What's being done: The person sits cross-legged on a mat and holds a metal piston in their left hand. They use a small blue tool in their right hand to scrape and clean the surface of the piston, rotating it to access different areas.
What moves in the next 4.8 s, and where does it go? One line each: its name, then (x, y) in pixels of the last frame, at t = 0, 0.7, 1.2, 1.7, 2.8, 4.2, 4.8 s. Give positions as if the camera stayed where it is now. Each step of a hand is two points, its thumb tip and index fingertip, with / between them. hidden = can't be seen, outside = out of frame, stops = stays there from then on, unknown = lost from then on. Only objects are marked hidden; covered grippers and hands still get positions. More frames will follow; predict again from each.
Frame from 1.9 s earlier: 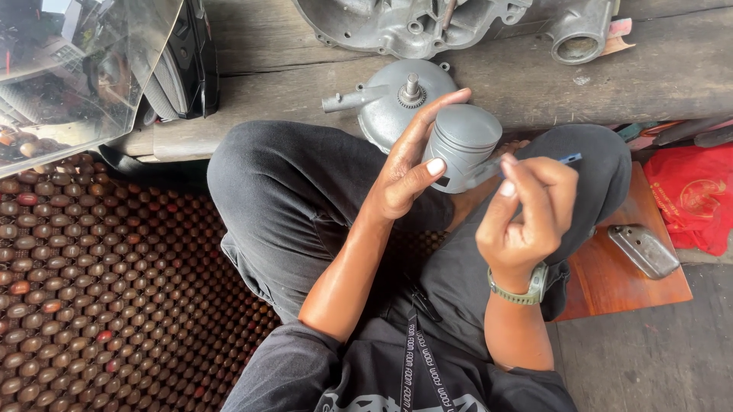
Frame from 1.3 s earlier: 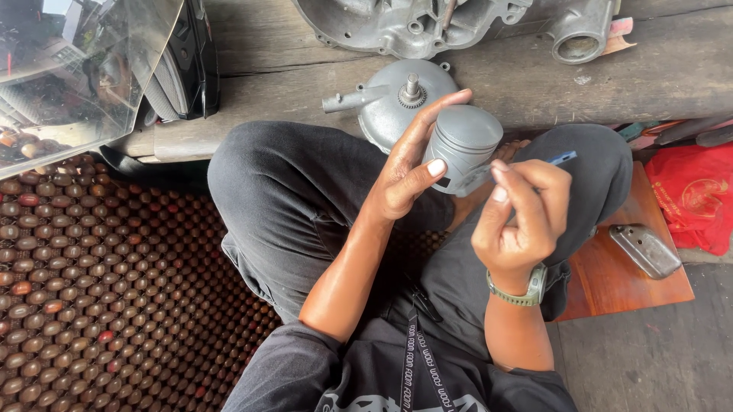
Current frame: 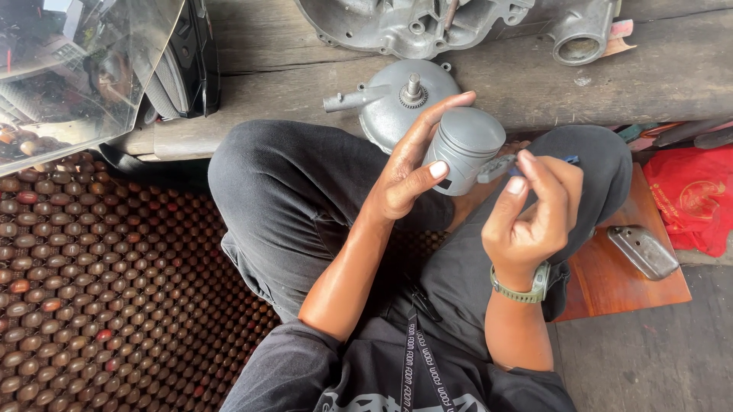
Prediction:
small blue-handled razor tool: (508, 164) (496, 175) (511, 163) (501, 167) (505, 165) (498, 169) (489, 176)
right hand: (519, 175)/(516, 151) (508, 178)/(505, 165) (521, 174)/(516, 155) (510, 179)/(506, 158) (510, 177)/(508, 154) (510, 180)/(506, 156) (501, 184)/(496, 161)

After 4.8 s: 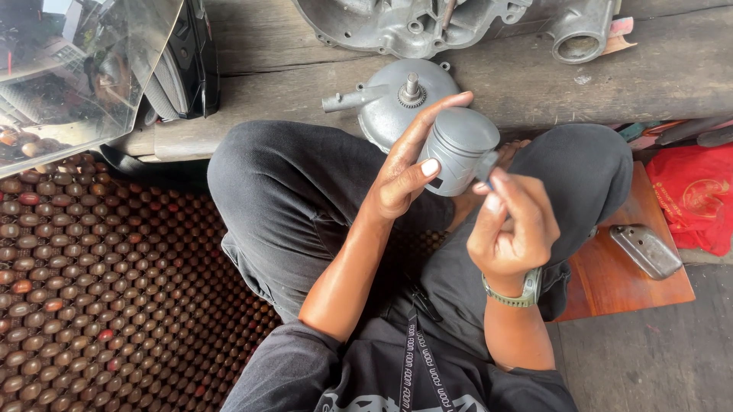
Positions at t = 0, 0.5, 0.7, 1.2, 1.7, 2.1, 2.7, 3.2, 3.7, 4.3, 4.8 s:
gray metal piston: (458, 151) (456, 152) (459, 151) (457, 153) (453, 153) (453, 152) (454, 153) (451, 155) (449, 156) (446, 159) (445, 161)
small blue-handled razor tool: (489, 176) (490, 176) (506, 165) (489, 180) (500, 167) (501, 167) (482, 182) (495, 171) stops
left hand: (432, 172)/(457, 94) (432, 173)/(460, 95) (432, 173)/(458, 95) (432, 173)/(463, 96) (423, 169)/(459, 96) (421, 170)/(460, 97) (422, 167)/(463, 98) (421, 167)/(467, 100) (423, 168)/(470, 102) (425, 174)/(473, 109) (420, 171)/(474, 112)
right hand: (501, 184)/(496, 162) (503, 182)/(500, 162) (511, 177)/(510, 154) (502, 186)/(498, 163) (510, 179)/(504, 155) (510, 179)/(505, 156) (498, 188)/(493, 165) (505, 180)/(500, 155) (499, 182)/(497, 158) stops

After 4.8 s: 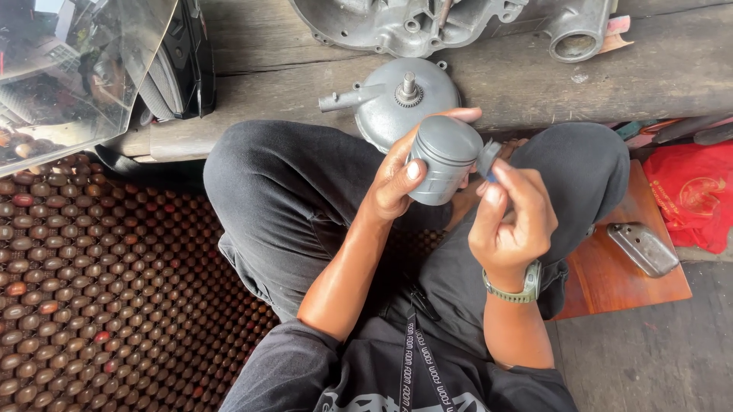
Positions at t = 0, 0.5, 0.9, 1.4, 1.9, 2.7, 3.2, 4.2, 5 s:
small blue-handled razor tool: (489, 169) (476, 188) (475, 190) (486, 173) (479, 191) (469, 196) (480, 184) (463, 196) (464, 194)
right hand: (494, 181)/(494, 159) (478, 191)/(487, 171) (477, 194)/(488, 174) (486, 183)/(492, 165) (482, 194)/(488, 172) (476, 198)/(481, 177) (485, 189)/(489, 168) (475, 198)/(473, 176) (479, 196)/(470, 175)

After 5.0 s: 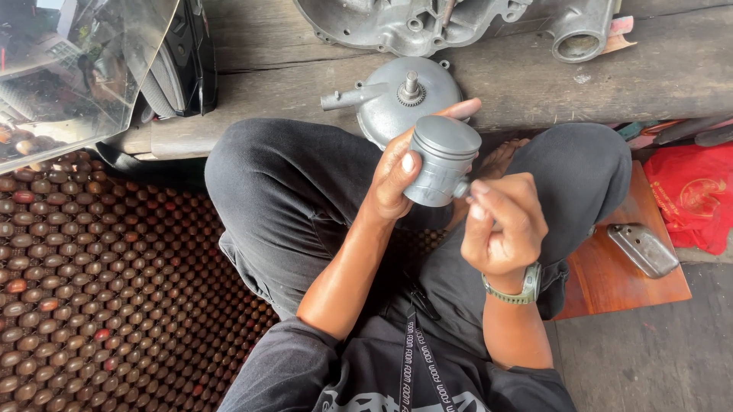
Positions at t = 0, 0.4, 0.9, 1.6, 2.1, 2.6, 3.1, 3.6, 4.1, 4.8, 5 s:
gray metal piston: (440, 160) (435, 161) (432, 160) (434, 163) (440, 162) (444, 164) (439, 161) (441, 162) (444, 160) (455, 155) (448, 155)
left hand: (414, 167)/(468, 115) (404, 160)/(465, 109) (398, 156)/(462, 101) (401, 154)/(467, 105) (408, 166)/(469, 110) (418, 172)/(471, 111) (412, 166)/(469, 106) (417, 170)/(465, 105) (419, 166)/(467, 103) (430, 158)/(472, 97) (426, 154)/(467, 94)
right hand: (481, 194)/(473, 174) (482, 191)/(474, 170) (482, 190)/(471, 170) (477, 193)/(470, 176) (471, 201)/(460, 185) (476, 203)/(463, 187) (487, 193)/(472, 177) (478, 199)/(462, 184) (485, 196)/(469, 181) (481, 196)/(464, 182) (490, 190)/(477, 170)

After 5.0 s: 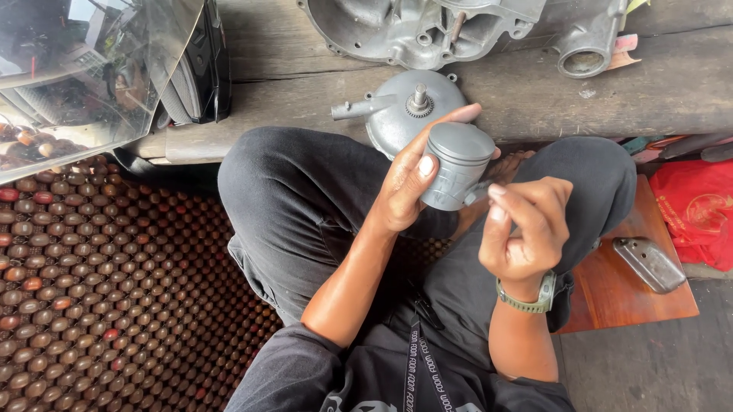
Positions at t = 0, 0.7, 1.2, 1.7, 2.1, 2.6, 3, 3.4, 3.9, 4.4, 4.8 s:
gray metal piston: (456, 166) (455, 163) (461, 165) (462, 163) (462, 165) (465, 165) (463, 164) (464, 164) (464, 162) (470, 162) (473, 161)
small blue-handled razor tool: (481, 192) (478, 192) (457, 211) (466, 209) (480, 200) (475, 206) (461, 212) (460, 213) (488, 193) (471, 209) (483, 201)
left hand: (435, 165)/(475, 108) (435, 162)/(473, 107) (442, 164)/(470, 106) (439, 164)/(473, 105) (441, 161)/(475, 105) (445, 163)/(477, 106) (444, 163)/(474, 103) (445, 162)/(472, 102) (450, 164)/(476, 103) (453, 178)/(480, 102) (474, 185)/(478, 103)
right hand: (496, 201)/(484, 182) (495, 199)/(479, 182) (482, 205)/(461, 193) (492, 204)/(470, 191) (503, 200)/(482, 184) (499, 205)/(478, 187) (485, 208)/(463, 195) (488, 207)/(466, 193) (508, 196)/(489, 180) (496, 202)/(479, 187) (508, 198)/(491, 181)

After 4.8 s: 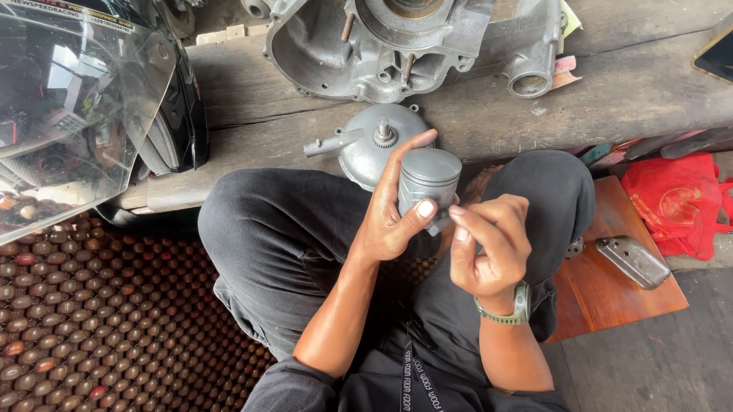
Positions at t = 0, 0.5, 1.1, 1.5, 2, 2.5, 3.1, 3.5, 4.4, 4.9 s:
small blue-handled razor tool: (443, 221) (453, 211) (457, 208) (447, 216) (448, 212) (445, 216) (453, 209) (454, 214) (454, 222) (458, 216)
left hand: (431, 207)/(428, 132) (424, 195)/(432, 135) (412, 194)/(434, 134) (420, 198)/(433, 133) (416, 197)/(431, 135) (414, 197)/(427, 133) (412, 198)/(428, 130) (414, 201)/(430, 132) (430, 210)/(431, 133) (399, 188)/(423, 127)

